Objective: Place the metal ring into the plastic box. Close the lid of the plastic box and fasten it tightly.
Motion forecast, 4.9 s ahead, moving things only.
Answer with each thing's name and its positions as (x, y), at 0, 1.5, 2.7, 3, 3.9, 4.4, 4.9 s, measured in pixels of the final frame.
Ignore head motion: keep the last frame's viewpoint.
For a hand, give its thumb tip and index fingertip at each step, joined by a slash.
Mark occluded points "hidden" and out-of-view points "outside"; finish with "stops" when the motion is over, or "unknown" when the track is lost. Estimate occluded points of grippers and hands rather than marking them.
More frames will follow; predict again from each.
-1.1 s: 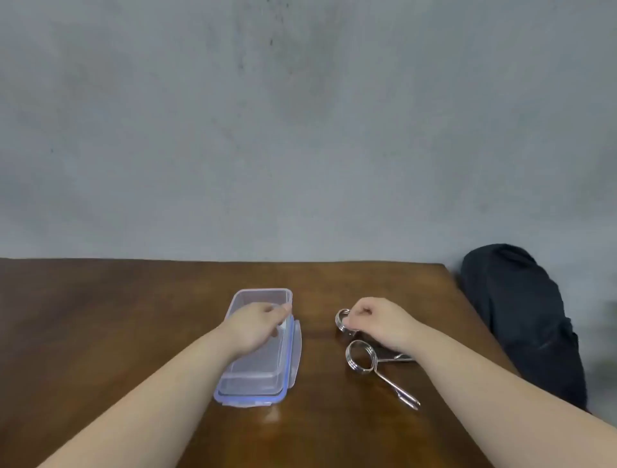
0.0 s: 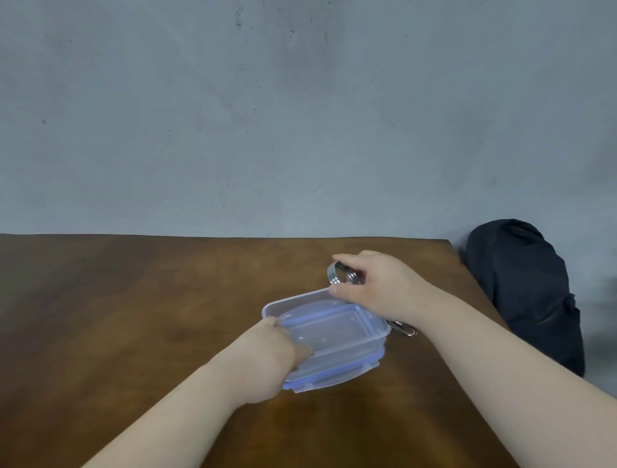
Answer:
clear plastic box: (326, 333) (340, 325) (338, 326) (339, 326) (355, 307) (355, 316) (355, 316)
clear lid with blue rim: (330, 351) (337, 338) (336, 340) (337, 340) (337, 372) (341, 307) (360, 293)
metal spring ring with handles: (350, 278) (308, 324) (308, 324) (308, 324) (330, 303) (334, 311) (334, 311)
metal spring ring with handles: hidden (376, 298) (327, 321) (330, 322) (353, 303) (354, 310) (354, 310)
left hand: (275, 356)/(302, 350) (304, 366)/(296, 291) (311, 366)/(308, 306) (316, 377)/(308, 305) (283, 318)/(292, 325) (295, 254)/(306, 263) (310, 281)/(311, 275)
right hand: (329, 285)/(333, 255) (370, 299)/(353, 282) (315, 336)/(321, 321) (323, 344)/(347, 345) (358, 328)/(372, 330) (417, 247)/(390, 279) (400, 264)/(407, 279)

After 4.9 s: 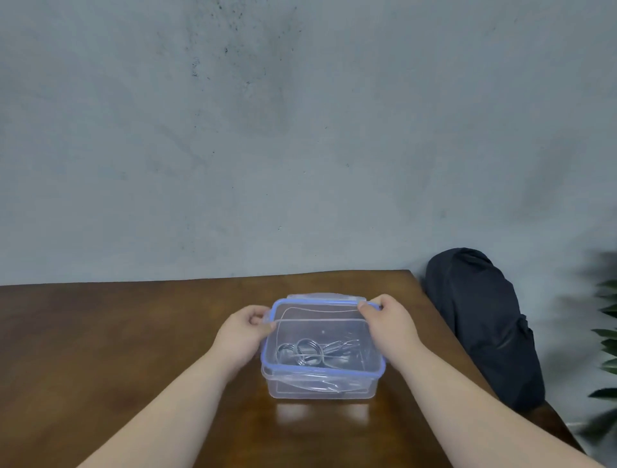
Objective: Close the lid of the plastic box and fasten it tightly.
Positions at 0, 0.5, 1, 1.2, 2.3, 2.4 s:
left hand: (272, 326)/(273, 319) (267, 340)/(277, 331) (272, 341)/(272, 318) (275, 349)/(272, 319) (300, 386)/(307, 314) (300, 384)/(305, 314)
right hand: (362, 302)/(370, 317) (358, 312)/(367, 323) (359, 314)/(359, 312) (358, 321)/(345, 313) (342, 387)/(323, 315) (338, 386)/(323, 315)

